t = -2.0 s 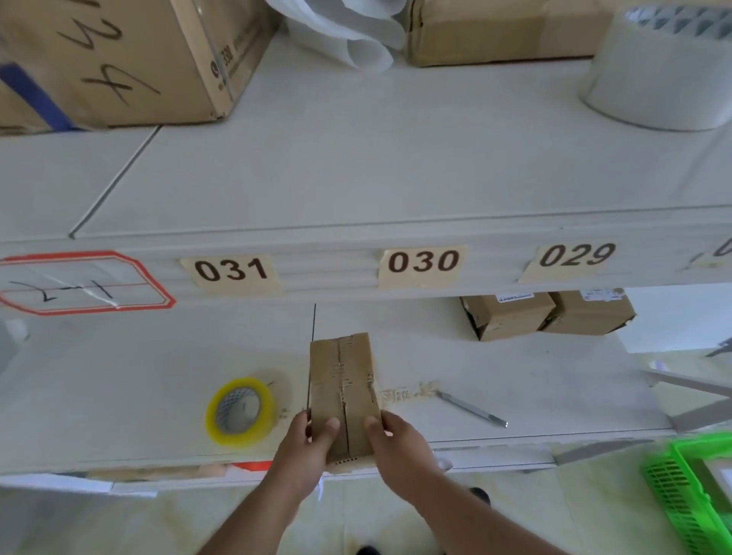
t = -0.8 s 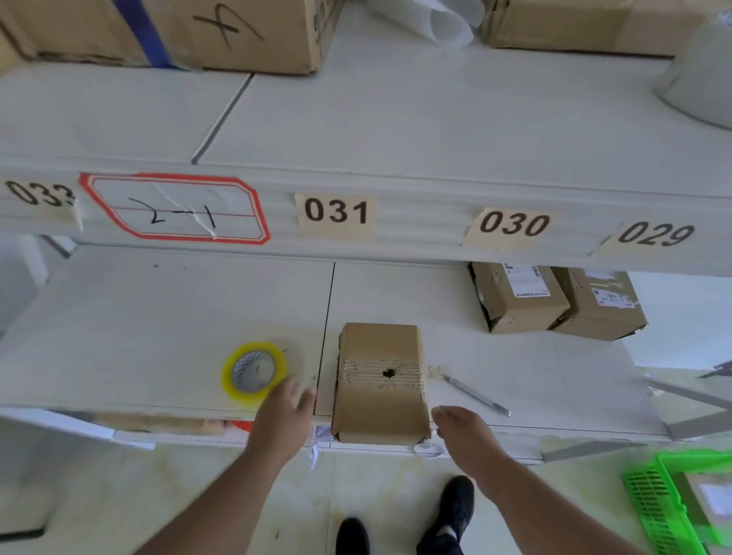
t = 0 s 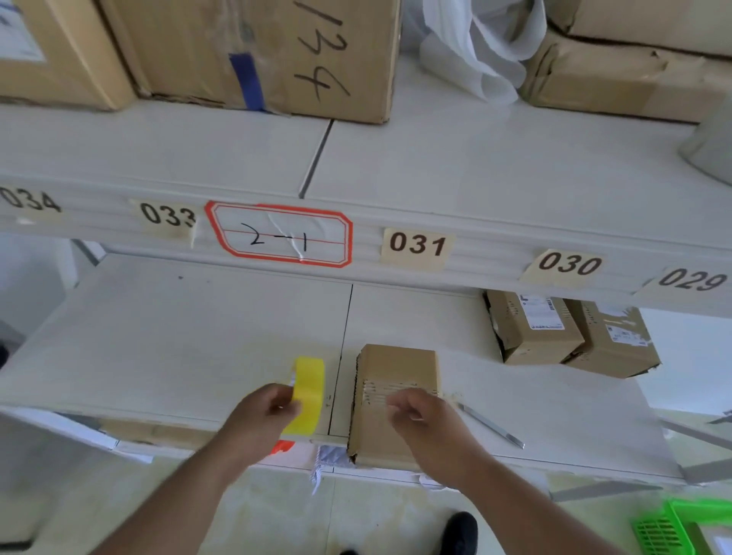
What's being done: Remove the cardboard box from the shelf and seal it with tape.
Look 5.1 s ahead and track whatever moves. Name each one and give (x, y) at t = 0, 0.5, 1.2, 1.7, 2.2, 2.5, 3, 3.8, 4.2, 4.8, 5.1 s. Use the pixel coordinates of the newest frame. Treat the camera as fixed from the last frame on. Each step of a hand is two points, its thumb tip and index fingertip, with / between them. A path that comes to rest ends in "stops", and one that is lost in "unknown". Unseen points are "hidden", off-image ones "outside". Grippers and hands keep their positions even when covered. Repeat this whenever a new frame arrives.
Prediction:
small brown cardboard box: (392, 403) (392, 403) (392, 403) (392, 403) (392, 403) (392, 403) (402, 397) (406, 397) (406, 395) (376, 387) (369, 397)
yellow tape roll: (304, 396) (372, 404) (452, 431) (460, 421) (484, 401) (478, 399) (473, 408) (473, 414) (470, 412) (402, 371) (378, 369)
left hand: (300, 404)/(300, 404) (357, 398)/(362, 365) (362, 397)/(366, 412) (352, 382)/(359, 396) (346, 377)/(352, 389) (342, 380)/(349, 393) (351, 389)/(358, 392) (376, 405)/(359, 393) (367, 399)/(374, 392) (333, 376)/(335, 373) (342, 386)/(347, 364)
right hand: (393, 413)/(394, 425) (364, 449)/(387, 438) (424, 429)/(465, 434) (433, 409)/(476, 415) (448, 375)/(489, 390) (438, 379)/(476, 389) (435, 392)/(472, 401) (434, 395)/(464, 405) (434, 398)/(471, 408) (375, 360)/(389, 359) (343, 349)/(360, 345)

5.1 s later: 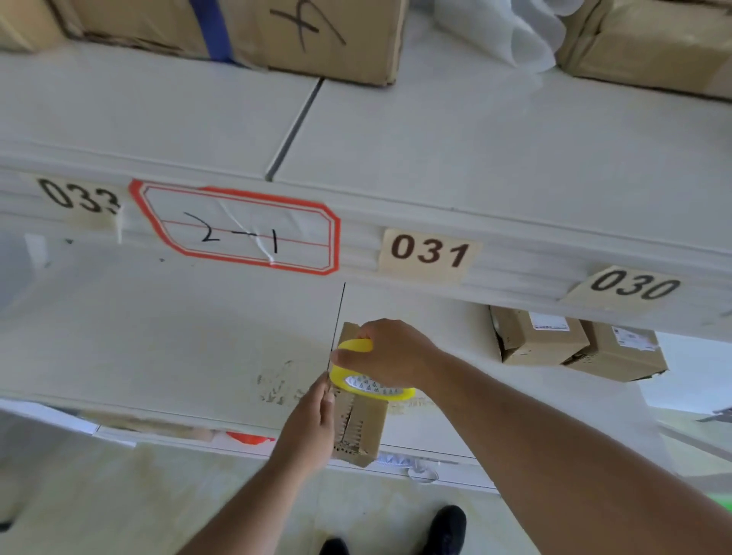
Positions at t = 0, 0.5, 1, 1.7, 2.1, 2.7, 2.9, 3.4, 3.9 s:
small brown cardboard box: (359, 406) (358, 393) (362, 376) (364, 381) (384, 400) (401, 428) (395, 421) stops
yellow tape roll: (371, 373) (410, 385) (410, 389) (458, 432) (455, 408) (421, 408) (451, 417) (459, 441) (463, 448)
left hand: (331, 387)/(337, 363) (323, 393)/(322, 370) (383, 407)/(342, 362) (388, 414)/(358, 366) (381, 414)/(373, 377) (351, 411)/(353, 376) (350, 410)/(351, 377) (350, 413)/(353, 379) (437, 463)/(375, 390)
right hand: (332, 351)/(352, 344) (378, 358)/(388, 356) (371, 355)/(397, 370) (411, 391)/(448, 403) (424, 370)/(451, 393) (388, 383)/(401, 384) (415, 388)/(427, 387) (434, 420)/(462, 427) (434, 422)/(458, 425)

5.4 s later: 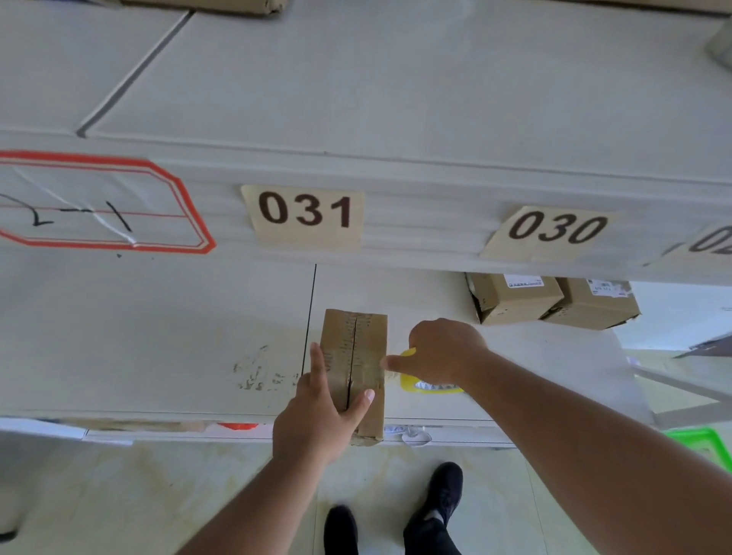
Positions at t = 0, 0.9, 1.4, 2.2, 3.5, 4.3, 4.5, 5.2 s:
small brown cardboard box: (353, 373) (363, 372) (387, 401) (364, 370) (392, 365) (385, 367) (362, 372) (351, 374)
yellow tape roll: (428, 375) (426, 385) (405, 379) (392, 385) (393, 375) (389, 374) (353, 380) (320, 390)
silver utility knife: (490, 397) (490, 397) (490, 397) (490, 397) (467, 379) hidden hidden (397, 353)
left hand: (371, 389)/(312, 338) (381, 405)/(362, 346) (343, 394)/(345, 384) (331, 353)/(330, 376) (389, 344)/(383, 360) (402, 342)/(383, 354) (371, 351)/(354, 355) (358, 346)/(323, 333)
right hand: (383, 356)/(415, 351) (396, 360)/(417, 369) (371, 352)/(398, 367) (392, 327)/(391, 360) (456, 382)/(450, 381) (424, 365)/(431, 382) (392, 387)/(394, 408) (381, 376)/(377, 371)

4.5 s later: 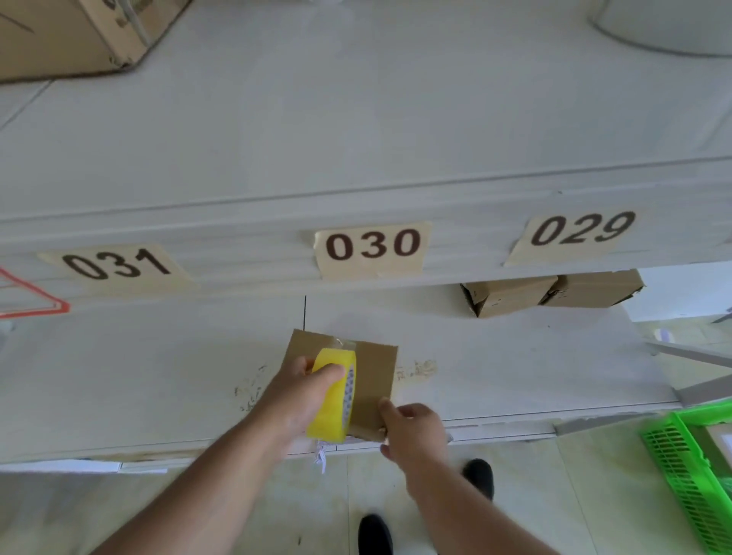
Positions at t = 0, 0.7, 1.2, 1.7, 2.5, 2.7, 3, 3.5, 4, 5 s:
small brown cardboard box: (343, 385) (332, 388) (328, 392) (328, 392) (328, 392) (328, 392) (327, 392) (347, 368) (393, 352) (393, 352)
yellow tape roll: (333, 394) (304, 407) (300, 414) (300, 417) (304, 416) (302, 423) (295, 425) (267, 420) (335, 419) outside
silver utility knife: hidden (371, 363) (362, 352) (348, 361) hidden hidden hidden (470, 388) stops
left hand: (346, 364)/(333, 369) (333, 359)/(307, 349) (322, 376)/(329, 370) (323, 379)/(330, 371) (322, 378)/(330, 370) (320, 393)/(331, 376) (307, 397)/(323, 376) (255, 378)/(276, 365) (322, 353)/(310, 326) (461, 434)/(458, 415)
right hand: (383, 395)/(388, 416) (369, 385)/(365, 380) (384, 365)/(371, 355) (371, 363)/(372, 372) (320, 351)/(337, 357) (325, 347)/(350, 365) (335, 370)/(348, 337) (403, 400)/(377, 363) (334, 371)/(328, 374) (489, 482)/(474, 469)

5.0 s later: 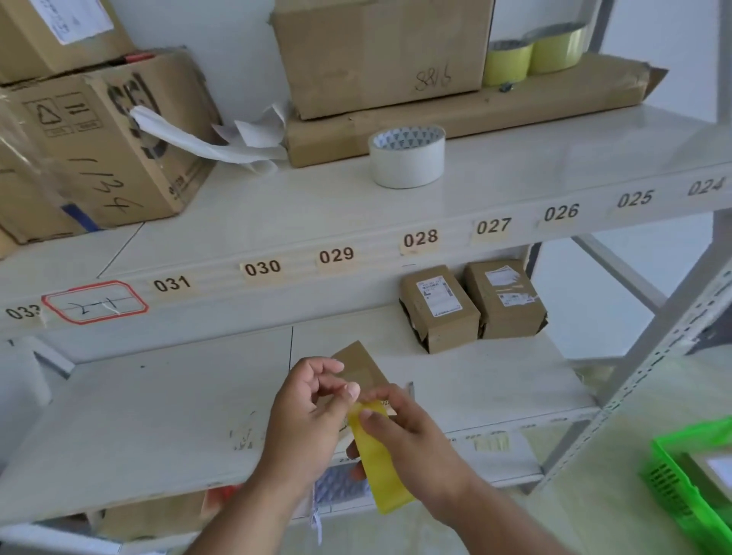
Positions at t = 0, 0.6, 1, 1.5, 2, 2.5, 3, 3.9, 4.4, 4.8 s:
yellow tape roll: (380, 455) (401, 436) (401, 441) (404, 448) (402, 448) (404, 450) (403, 450) (402, 455) (401, 440) (394, 403)
left hand: (352, 385)/(343, 368) (387, 386)/(393, 374) (388, 369)/(385, 339) (389, 379)/(382, 346) (390, 379)/(384, 359) (389, 381)/(386, 380) (385, 380)/(382, 386) (390, 377)/(385, 394) (323, 354)/(338, 379) (400, 399)/(404, 388)
right hand: (365, 409)/(359, 405) (386, 390)/(382, 392) (390, 394)/(384, 397) (391, 402)/(385, 404) (389, 402)/(383, 405) (389, 405)/(383, 406) (389, 405)/(382, 405) (389, 416)/(384, 412) (403, 408)/(393, 399) (416, 386)/(389, 379)

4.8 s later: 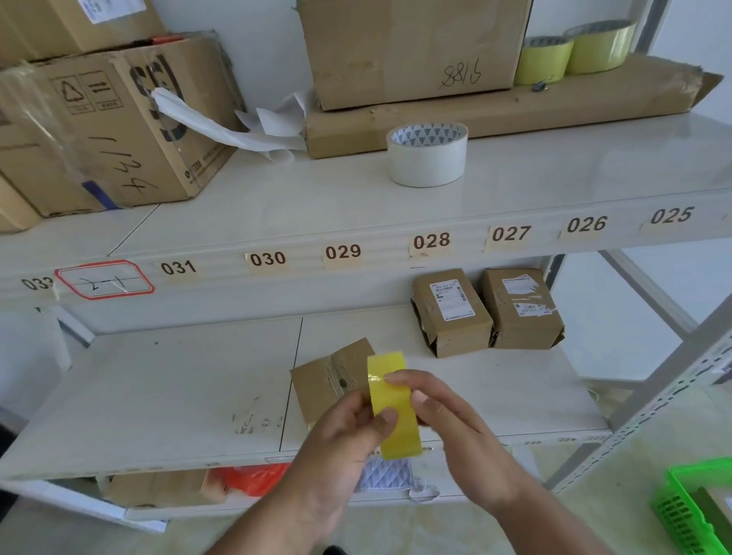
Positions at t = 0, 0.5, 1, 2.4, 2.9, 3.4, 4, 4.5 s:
small brown cardboard box: (335, 383) (335, 383) (335, 383) (335, 383) (334, 409) (342, 404) (335, 412) (333, 400)
yellow tape roll: (392, 405) (385, 429) (379, 438) (249, 423) stops
left hand: (397, 404)/(402, 393) (383, 410)/(392, 417) (374, 428)/(378, 439) (298, 374)/(285, 363) (318, 449)/(317, 451) (311, 396)/(301, 379) (318, 415)/(319, 433) (295, 398)/(294, 402)
right hand: (414, 392)/(387, 382) (408, 377)/(404, 370) (373, 403)/(383, 365) (368, 442)/(364, 450) (364, 407)/(374, 390) (307, 456)/(314, 439) (353, 386)/(362, 395) (324, 454)/(325, 425)

